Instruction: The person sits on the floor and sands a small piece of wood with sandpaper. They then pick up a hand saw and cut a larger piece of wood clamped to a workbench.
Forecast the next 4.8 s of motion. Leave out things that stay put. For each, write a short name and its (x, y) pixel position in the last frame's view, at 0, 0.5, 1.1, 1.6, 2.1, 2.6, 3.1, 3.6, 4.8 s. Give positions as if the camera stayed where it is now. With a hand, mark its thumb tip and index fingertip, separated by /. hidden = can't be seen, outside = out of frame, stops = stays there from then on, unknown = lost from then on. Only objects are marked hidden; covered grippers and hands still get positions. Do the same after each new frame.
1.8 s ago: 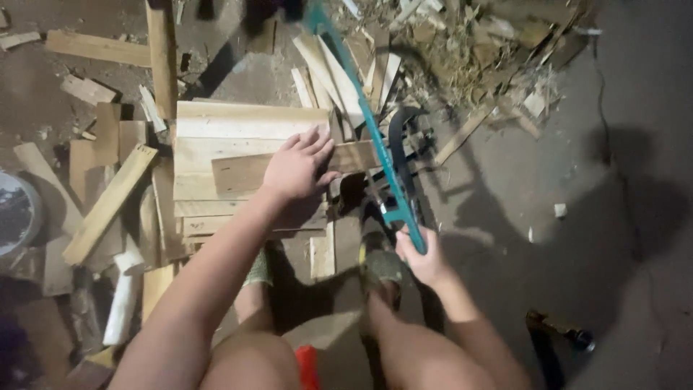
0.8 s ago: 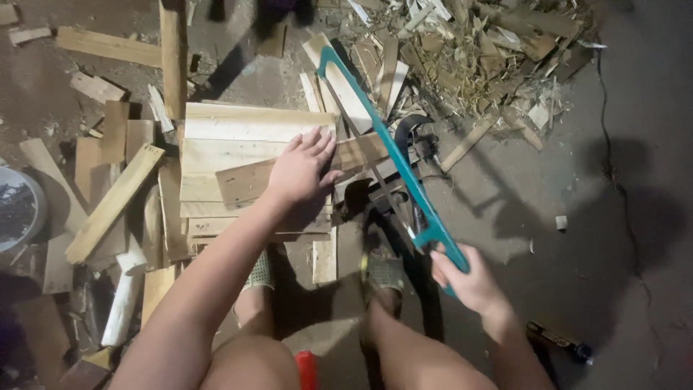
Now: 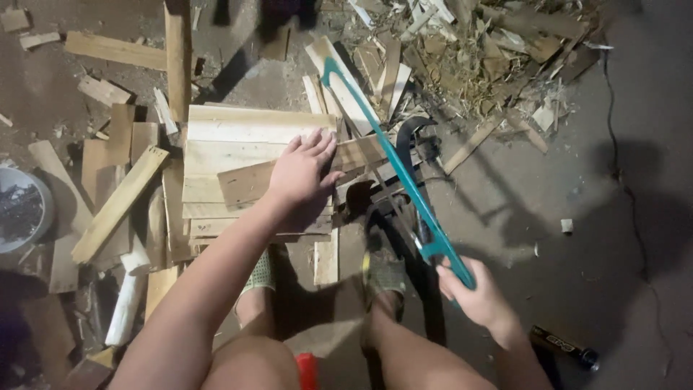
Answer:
teal hacksaw: (396, 168) (368, 124) (398, 163) (399, 173) (367, 107) (386, 122) (394, 147) (400, 177) (408, 160)
left hand: (341, 175)/(334, 137) (341, 172)/(336, 136) (341, 174)/(337, 137) (341, 170)/(333, 132) (342, 178)/(337, 140) (348, 182)/(345, 146) (350, 181)/(344, 146) (347, 172)/(338, 138) (343, 171)/(337, 136)
right hand: (441, 274)/(442, 278) (398, 222)/(401, 237) (433, 250)/(435, 265) (441, 280)/(441, 285) (394, 196)/(396, 206) (403, 216)/(401, 224) (417, 240)/(420, 254) (444, 284)/(444, 292) (461, 245)/(467, 271)

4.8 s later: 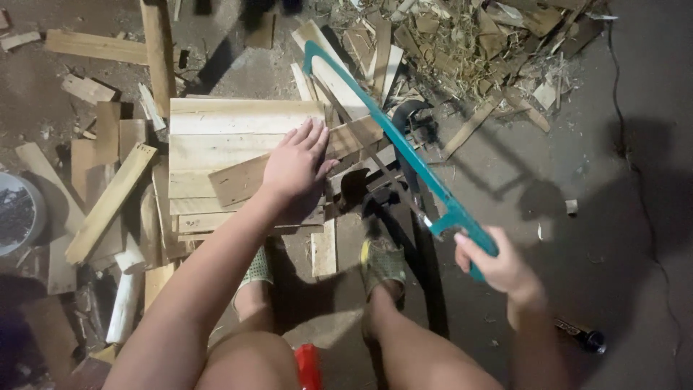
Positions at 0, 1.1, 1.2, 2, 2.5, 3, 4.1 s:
teal hacksaw: (401, 149) (394, 153) (392, 143) (383, 130) (402, 159) (367, 105) (409, 160)
right hand: (458, 235)/(465, 262) (440, 262)/(441, 268) (441, 252)/(442, 254) (417, 224)/(425, 228) (449, 270)/(448, 271) (398, 199)/(402, 215) (449, 274)/(447, 279)

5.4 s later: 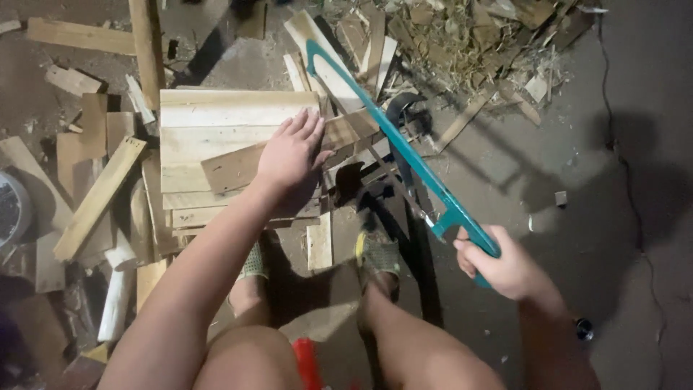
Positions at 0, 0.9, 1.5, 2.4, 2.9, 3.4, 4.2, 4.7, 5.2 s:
teal hacksaw: (405, 152) (361, 92) (411, 146) (361, 110) (396, 127) (362, 117) (412, 158) (399, 141) (381, 138)
right hand: (458, 243)/(466, 260) (393, 173)/(399, 188) (471, 240)/(468, 238) (402, 203)/(407, 215) (442, 200)/(455, 233) (408, 220)/(412, 225) (470, 240)/(465, 252) (448, 218)/(446, 241) (423, 223)/(425, 246)

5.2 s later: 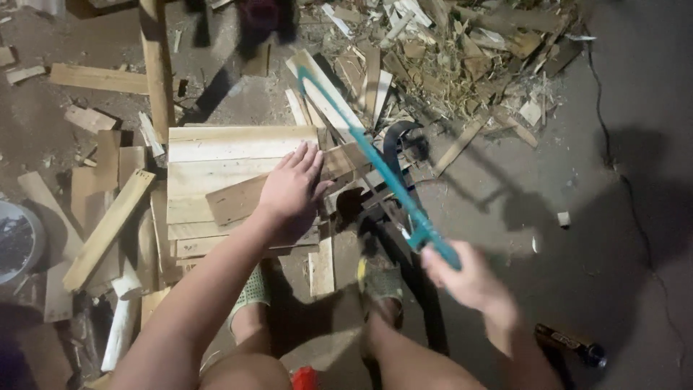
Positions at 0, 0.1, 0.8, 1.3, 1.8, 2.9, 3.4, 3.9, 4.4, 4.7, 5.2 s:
teal hacksaw: (381, 168) (375, 171) (334, 107) (397, 188) (337, 106) (365, 126) (416, 185) (358, 126) (419, 186) (357, 123) (409, 191)
right hand: (425, 251)/(428, 274) (418, 263)/(424, 284) (368, 188)/(370, 201) (446, 285)/(441, 294) (376, 205)/(374, 211) (398, 207)/(396, 222) (479, 266)/(463, 273) (394, 203)/(390, 219) (476, 272)/(463, 281) (388, 172)/(384, 193) (452, 288)/(452, 295)

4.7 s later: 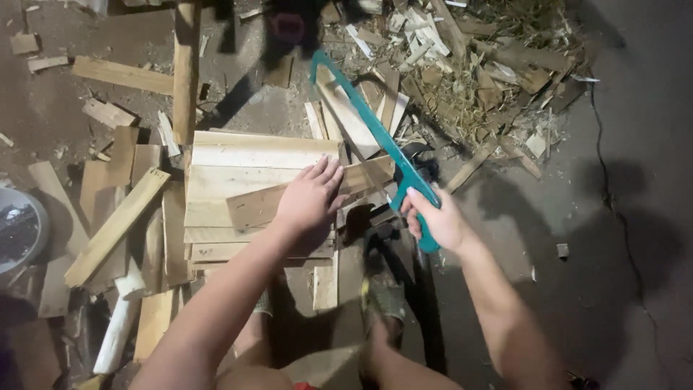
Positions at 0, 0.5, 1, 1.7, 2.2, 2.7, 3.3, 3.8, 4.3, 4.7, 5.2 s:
teal hacksaw: (383, 141) (426, 208) (378, 131) (431, 198) (372, 151) (423, 190) (422, 194) (380, 137) (434, 218) (383, 147) (426, 215)
right hand: (411, 190)/(405, 210) (467, 308)/(466, 315) (407, 187)/(403, 206) (482, 271)/(468, 288) (404, 245)/(406, 255) (464, 256)/(462, 284) (445, 269)/(447, 299) (411, 194)/(414, 219) (481, 320)/(481, 347) (413, 204)/(414, 226) (473, 326)/(468, 337)

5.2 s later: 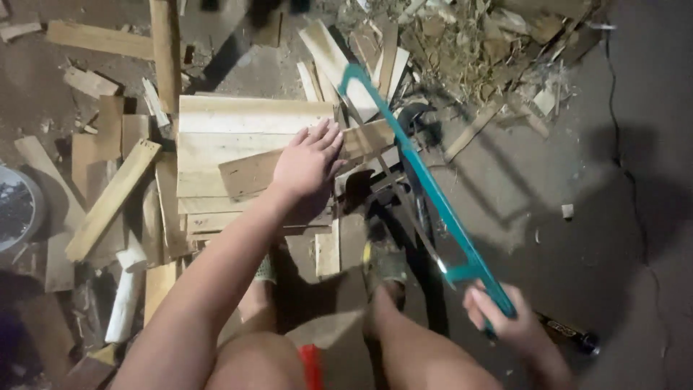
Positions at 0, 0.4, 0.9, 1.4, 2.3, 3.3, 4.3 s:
teal hacksaw: (429, 190) (430, 160) (391, 131) (376, 120) (366, 107) (370, 111) (372, 109)
right hand: (475, 298)/(470, 309) (482, 241)/(472, 258) (420, 226)/(420, 230) (410, 214)/(411, 221) (395, 188)/(393, 201) (394, 195)/(389, 200) (393, 178)/(386, 185)

